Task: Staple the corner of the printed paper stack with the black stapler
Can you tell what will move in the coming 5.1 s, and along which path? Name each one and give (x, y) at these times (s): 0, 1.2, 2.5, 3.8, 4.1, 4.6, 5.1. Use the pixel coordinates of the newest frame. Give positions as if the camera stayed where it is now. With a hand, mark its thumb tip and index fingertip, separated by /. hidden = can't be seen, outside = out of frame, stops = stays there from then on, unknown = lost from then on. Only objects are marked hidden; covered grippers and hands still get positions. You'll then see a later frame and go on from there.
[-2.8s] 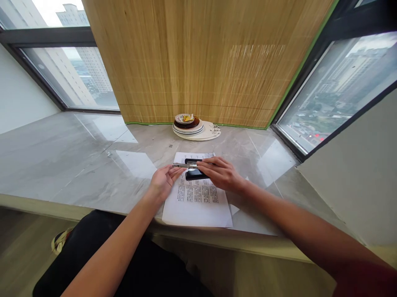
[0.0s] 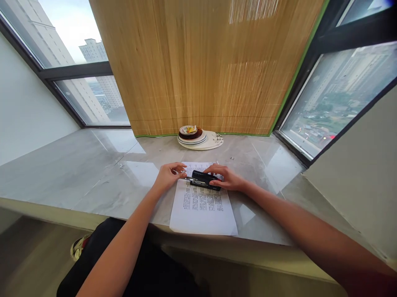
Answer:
black stapler: (204, 180) (206, 179) (219, 184) (181, 181) (181, 181) (204, 177) (213, 181)
printed paper stack: (203, 200) (203, 200) (222, 202) (180, 197) (203, 197) (202, 199) (202, 195)
left hand: (188, 174)/(187, 169) (185, 180)/(189, 180) (180, 167)/(179, 168) (156, 157)/(158, 160) (178, 175)/(183, 173) (184, 183)/(188, 177) (213, 203)/(216, 185)
right hand: (209, 183)/(204, 175) (209, 183)/(202, 175) (220, 187)/(220, 181) (178, 169)/(178, 162) (198, 168)/(197, 164) (199, 179)/(197, 171) unknown

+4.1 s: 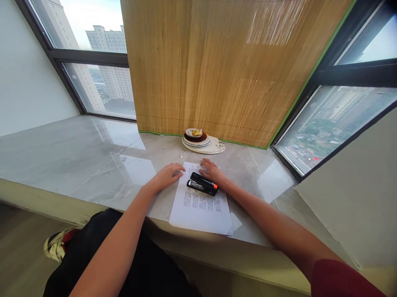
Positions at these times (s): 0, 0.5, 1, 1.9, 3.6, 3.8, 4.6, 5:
black stapler: (202, 184) (207, 178) (216, 184) (232, 194) (250, 192) (241, 189) (212, 178) (215, 178)
printed paper stack: (202, 199) (202, 199) (205, 194) (205, 193) (208, 194) (209, 193) (213, 196) (213, 196)
left hand: (182, 174)/(186, 173) (186, 182)/(190, 177) (213, 204)/(217, 187) (210, 215)/(223, 207) (212, 216)/(223, 202) (212, 213)/(221, 201) (201, 188)/(197, 179) (201, 185)/(198, 178)
right hand: (200, 170)/(199, 166) (204, 179)/(202, 172) unknown

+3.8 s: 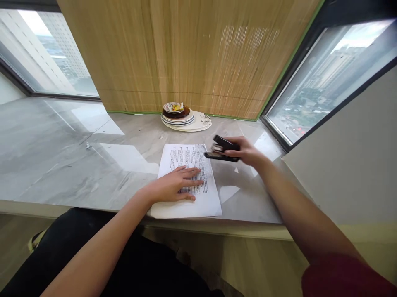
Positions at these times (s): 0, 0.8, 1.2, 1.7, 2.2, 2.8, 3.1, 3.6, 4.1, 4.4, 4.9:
black stapler: (226, 168) (194, 159) (197, 159) (197, 160) (195, 161) (191, 160) (192, 158) (196, 159) stops
small strip of staples: hidden hidden hidden hidden hidden hidden hidden hidden hidden (189, 167) (224, 137)
left hand: (195, 198)/(205, 183) (183, 172)/(177, 162) (182, 169)/(179, 162) (168, 160)/(170, 153) (165, 159)/(169, 153) (173, 164)/(176, 156) (171, 159)/(175, 155) (162, 152)/(163, 149) (187, 162)/(181, 158) (194, 170)/(184, 166) (164, 143)/(165, 143)

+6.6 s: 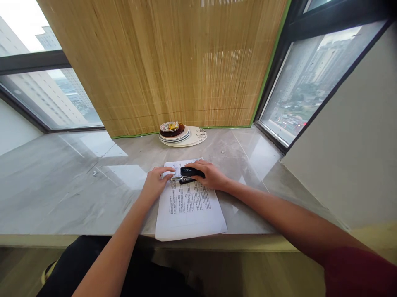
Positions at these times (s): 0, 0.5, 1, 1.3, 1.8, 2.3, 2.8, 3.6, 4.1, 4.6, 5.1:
black stapler: (192, 175) (192, 175) (192, 175) (192, 175) (194, 175) (190, 180) (220, 180) (220, 180) (220, 180) (203, 171) (237, 191)
printed paper stack: (189, 200) (189, 200) (189, 200) (189, 200) (189, 200) (189, 200) (189, 200) (153, 207) (181, 206) (185, 200) (187, 196)
left hand: (172, 173)/(174, 170) (178, 178)/(181, 177) (180, 179)/(182, 177) (180, 180)/(182, 176) (174, 181)/(176, 180) (171, 172)/(168, 170) (163, 167)/(164, 168) (141, 161)/(143, 162) (166, 182)/(169, 177) (170, 188)/(171, 180) (171, 188)/(171, 179)
right hand: (193, 176)/(185, 167) (193, 176)/(185, 167) (192, 176)/(185, 168) (192, 176)/(184, 168) (193, 177)/(186, 168) (190, 183)/(184, 174) (217, 157)/(216, 157) (153, 173)/(146, 175) (186, 166)/(180, 166) (193, 172)/(191, 168) (227, 199)/(217, 195)

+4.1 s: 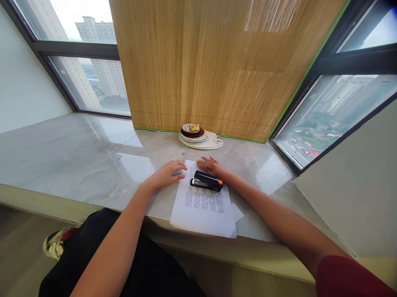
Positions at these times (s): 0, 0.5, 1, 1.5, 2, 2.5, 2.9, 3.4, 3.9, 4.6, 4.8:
black stapler: (207, 181) (219, 174) (248, 198) (240, 192) (236, 194) (234, 196) (234, 196) (234, 196) (235, 194) (237, 191) (242, 189)
printed paper stack: (204, 199) (204, 196) (204, 193) stops
left hand: (184, 176)/(187, 173) (186, 183)/(187, 176) (187, 183)/(187, 176) (202, 194)/(206, 186) (216, 211)/(223, 192) (217, 212)/(222, 193) (217, 213)/(222, 191) (217, 213)/(222, 191) (216, 214)/(221, 191) (215, 212)/(224, 191) (215, 212)/(225, 197)
right hand: (203, 166)/(196, 166) (214, 172)/(211, 169) (245, 202)/(233, 198) (235, 199)/(226, 192) (217, 181)/(231, 189) (217, 180)/(229, 192) (216, 181)/(229, 194) (216, 181)/(230, 193) (219, 183)/(221, 187) (244, 201)/(237, 192) (248, 194)/(240, 188)

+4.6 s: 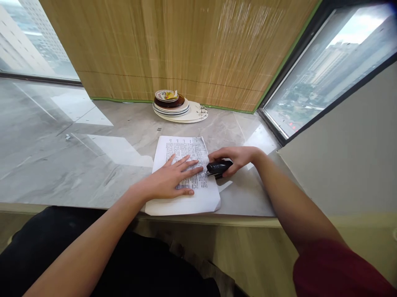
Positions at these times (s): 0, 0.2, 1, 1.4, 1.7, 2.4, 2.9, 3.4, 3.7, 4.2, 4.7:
black stapler: (220, 168) (225, 166) (188, 142) (184, 151) (183, 151) (186, 147) (188, 145) (177, 154) (189, 139) (188, 146) (186, 148)
left hand: (194, 194)/(205, 169) (194, 194)/(205, 176) (193, 194)/(201, 178) (193, 195)/(201, 178) (193, 194)/(201, 178) (193, 193)/(201, 179) (175, 153)/(179, 151) (153, 146)/(160, 142) (143, 143)/(146, 137) (167, 142)/(165, 136) (171, 142)/(169, 139)
right hand: (226, 179)/(219, 169) (230, 171)/(222, 164) (193, 147)/(191, 140) (188, 153)/(185, 146) (196, 145)/(186, 142) unknown

